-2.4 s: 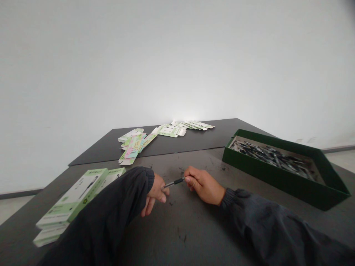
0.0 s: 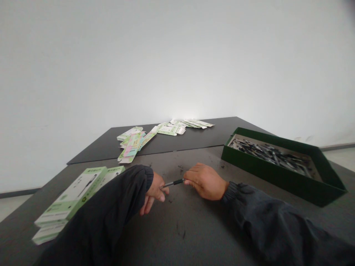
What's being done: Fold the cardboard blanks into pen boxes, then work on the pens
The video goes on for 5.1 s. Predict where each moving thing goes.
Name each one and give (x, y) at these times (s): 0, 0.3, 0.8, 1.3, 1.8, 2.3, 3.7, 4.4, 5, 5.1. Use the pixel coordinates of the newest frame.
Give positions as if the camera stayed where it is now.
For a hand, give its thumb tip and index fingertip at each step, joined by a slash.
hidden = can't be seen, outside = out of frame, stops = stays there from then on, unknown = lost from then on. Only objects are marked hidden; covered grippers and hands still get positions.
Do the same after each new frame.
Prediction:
clear gel pen with black grip: (174, 183) (174, 184) (174, 183) (176, 182) (178, 175) (177, 176) (178, 172) (178, 172) (180, 175) (180, 175)
left hand: (165, 202)/(170, 194) (164, 202)/(171, 195) (166, 202)/(171, 197) (165, 198)/(169, 192) (162, 193)/(164, 189) (163, 194)/(162, 190) (164, 197)/(163, 184) stops
right hand: (187, 184)/(189, 184) (187, 185)/(194, 188) (187, 176)/(190, 187) (187, 183)/(191, 189) (193, 175)/(194, 182) (191, 175)/(189, 179) (190, 170)/(185, 166) (191, 170)/(187, 171) (192, 175)/(190, 172) (191, 174)/(190, 172)

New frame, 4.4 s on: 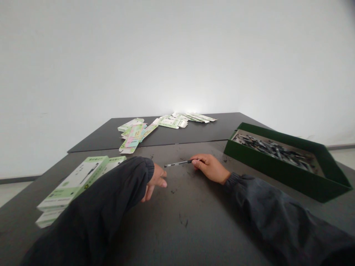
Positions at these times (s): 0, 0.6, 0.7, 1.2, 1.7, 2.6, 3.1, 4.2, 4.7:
clear gel pen with black grip: (181, 163) (182, 166) (183, 166) (179, 172) (175, 172) (170, 171) stops
left hand: (165, 185)/(165, 176) (166, 185)/(166, 176) (166, 185)/(166, 177) (166, 178)/(163, 167) (179, 187)/(176, 172) (169, 181)/(169, 175) (168, 183)/(168, 173) (169, 184)/(173, 174) (167, 184)/(173, 173)
right hand: (195, 162)/(190, 163) (194, 167)/(193, 164) (194, 166)/(193, 164) (193, 168)/(189, 165) (186, 169)/(186, 169) (270, 142)/(272, 144) (264, 145)/(266, 146) (267, 141)/(266, 140) (257, 136)/(255, 136)

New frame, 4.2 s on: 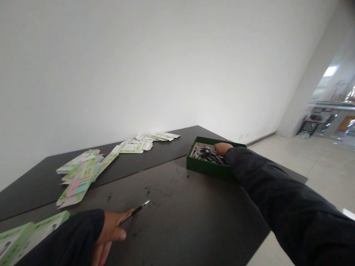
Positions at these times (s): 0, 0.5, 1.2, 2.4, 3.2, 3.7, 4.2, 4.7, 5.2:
right hand: (217, 151)/(217, 150) (209, 149)/(208, 148) (209, 148)/(211, 149) (212, 145)/(210, 145) (222, 156)/(221, 153) (218, 144)/(217, 145) (219, 141)/(219, 142) (222, 164)/(226, 162) (221, 162)/(218, 158)

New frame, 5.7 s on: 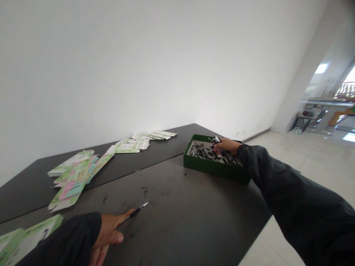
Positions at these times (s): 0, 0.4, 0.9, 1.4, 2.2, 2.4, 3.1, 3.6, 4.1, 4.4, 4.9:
right hand: (215, 147)/(213, 146) (219, 147)/(218, 147) (216, 153)/(214, 141) (215, 156)/(215, 156) (217, 152)/(214, 150) (218, 154)/(218, 152) (210, 145)/(209, 145) (207, 147)/(208, 147) (208, 151)/(207, 148) (210, 146)/(212, 146) (195, 144)/(196, 143)

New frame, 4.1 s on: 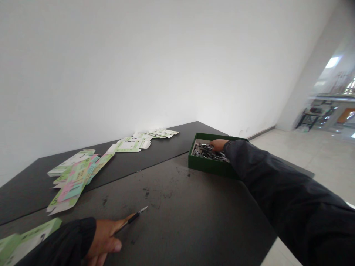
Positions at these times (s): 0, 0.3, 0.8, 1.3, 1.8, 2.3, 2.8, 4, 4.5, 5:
left hand: (121, 241)/(135, 219) (121, 241)/(134, 219) (122, 248)/(136, 223) (124, 250)/(138, 225) (125, 252)/(139, 228) (123, 250)/(137, 224) (120, 248)/(136, 225) unknown
right hand: (213, 151)/(211, 147) (215, 146)/(217, 145) (199, 143)/(199, 142) (199, 149)/(199, 149) (202, 147)/(202, 147) (205, 151)/(201, 151) (202, 150)/(200, 146) (202, 155)/(197, 154) (200, 146)/(200, 146) (200, 141)/(198, 146)

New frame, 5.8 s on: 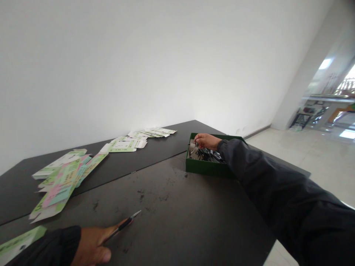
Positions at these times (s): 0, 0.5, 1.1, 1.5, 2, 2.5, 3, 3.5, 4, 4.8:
clear gel pen with black grip: (119, 228) (120, 229) (120, 229) (122, 230) (124, 232) (125, 232) (124, 232) (125, 232) stops
pen cap: (197, 142) (199, 135) (199, 142) (184, 142) (149, 205) (149, 207) (152, 206) (157, 198) (159, 204) (162, 199)
left hand: (111, 253)/(127, 229) (108, 253)/(125, 229) (109, 254)/(126, 227) (112, 261)/(127, 226) (111, 265)/(129, 226) (110, 264)/(128, 226) stops
right hand: (197, 141)/(195, 141) (199, 137)/(198, 137) (199, 140)/(199, 141) (186, 141)/(184, 139) (152, 199)/(150, 198) (152, 200)/(150, 199) (153, 199)/(152, 199) (159, 200)/(156, 197) (163, 197)/(160, 196) (165, 194)/(163, 194)

